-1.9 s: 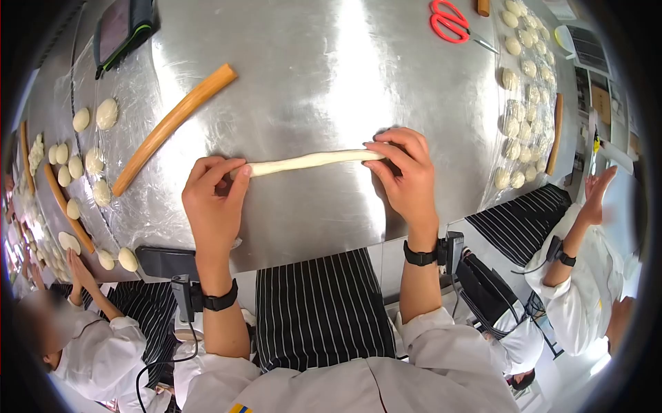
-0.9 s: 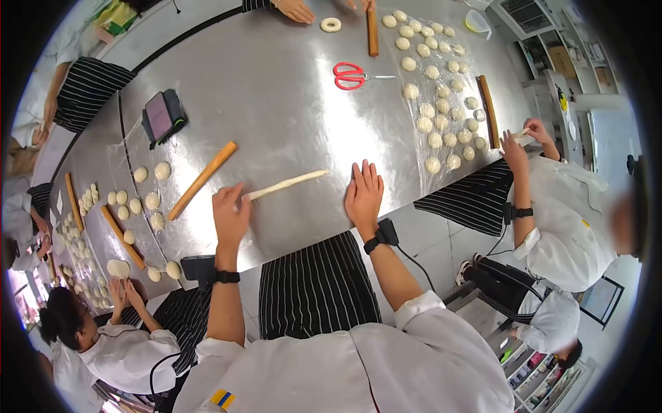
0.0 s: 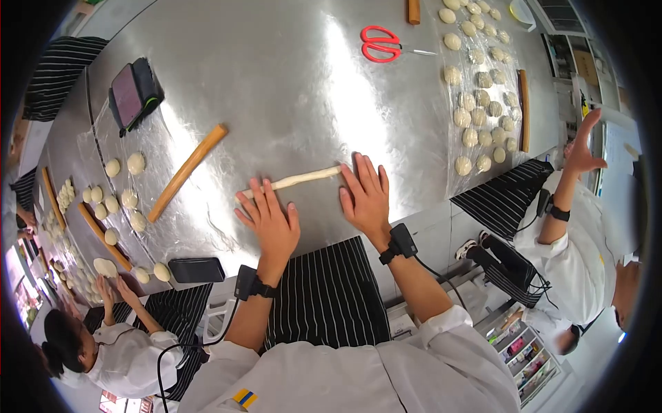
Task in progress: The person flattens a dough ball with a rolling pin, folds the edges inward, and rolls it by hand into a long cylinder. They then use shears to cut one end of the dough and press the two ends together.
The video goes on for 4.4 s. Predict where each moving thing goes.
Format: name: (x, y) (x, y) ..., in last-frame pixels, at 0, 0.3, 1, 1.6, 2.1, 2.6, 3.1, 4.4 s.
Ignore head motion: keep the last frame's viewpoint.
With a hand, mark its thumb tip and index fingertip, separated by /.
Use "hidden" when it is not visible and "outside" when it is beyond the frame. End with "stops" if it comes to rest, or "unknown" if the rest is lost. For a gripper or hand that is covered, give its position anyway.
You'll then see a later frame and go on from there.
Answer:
left hand: (289, 207)/(263, 182) (286, 209)/(266, 184) (298, 203)/(299, 183) (299, 186)/(291, 176) (298, 187)/(294, 180) (298, 187)/(294, 179) (298, 187)/(294, 178) (212, 180)/(200, 162)
right hand: (348, 188)/(346, 163) (347, 192)/(334, 170) (331, 182)/(328, 173) (335, 176)/(330, 167) (332, 177)/(326, 165) (341, 181)/(338, 171) (342, 179)/(341, 167) (390, 185)/(388, 174)

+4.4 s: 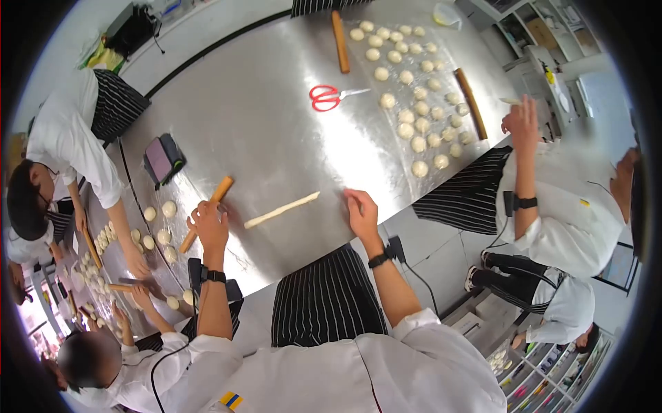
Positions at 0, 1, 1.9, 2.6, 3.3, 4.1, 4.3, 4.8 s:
red-handled scissors: (334, 97) (334, 89) (335, 97) (356, 132) (361, 175) (344, 204) (340, 204) (335, 202)
left hand: (225, 216)/(216, 204) (280, 261)/(276, 246) (271, 261)/(271, 255) (330, 129)/(333, 116) (375, 210)/(374, 198) (308, 202)/(308, 189) stops
right hand: (351, 197)/(347, 189) (315, 92)/(335, 96) (343, 124)/(351, 127) (354, 163)/(364, 165) (367, 187)/(361, 186) (349, 213)/(366, 206) (346, 214)/(364, 211) (344, 211)/(360, 209)

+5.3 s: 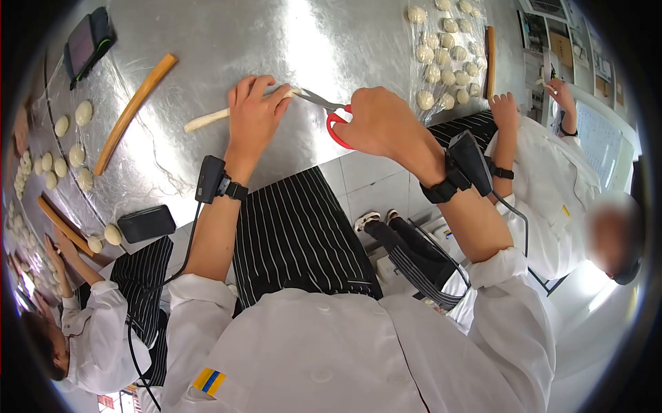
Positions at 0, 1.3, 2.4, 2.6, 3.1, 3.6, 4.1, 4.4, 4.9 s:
red-handled scissors: (334, 110) (331, 109) (330, 108) (331, 107) (346, 104) (379, 113) (357, 80) stops
left hand: (285, 101)/(289, 87) (286, 102)/(290, 89) (285, 102)/(290, 88) (285, 101)/(290, 89) (287, 101)/(290, 89) (295, 85)/(293, 69) stops
right hand: (341, 127)/(365, 123) (344, 124)/(362, 122) (343, 120)/(362, 116) (344, 118)/(361, 114) (353, 116)/(376, 114) (381, 126)/(399, 129) (359, 99)/(369, 84) (319, 110)/(319, 83) (299, 121)/(297, 93)

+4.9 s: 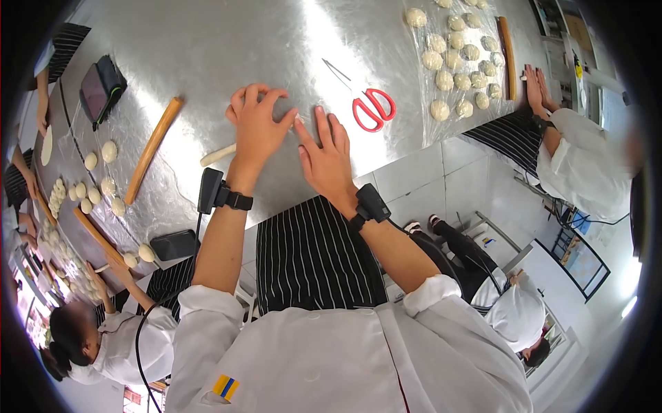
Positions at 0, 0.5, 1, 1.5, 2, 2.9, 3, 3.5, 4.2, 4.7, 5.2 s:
long dough rope: (234, 148) (234, 149) (233, 149) (233, 149) (287, 123) (274, 130) (268, 133) (241, 147) stops
left hand: (294, 113)/(286, 99) (296, 112)/(287, 95) (296, 111)/(285, 93) (295, 110)/(285, 94) (285, 120)/(281, 104) (251, 152)/(244, 135) (256, 164)/(244, 151) (234, 176)/(202, 171) (226, 173)/(209, 155) (213, 171)/(187, 157) (209, 174)/(202, 161)

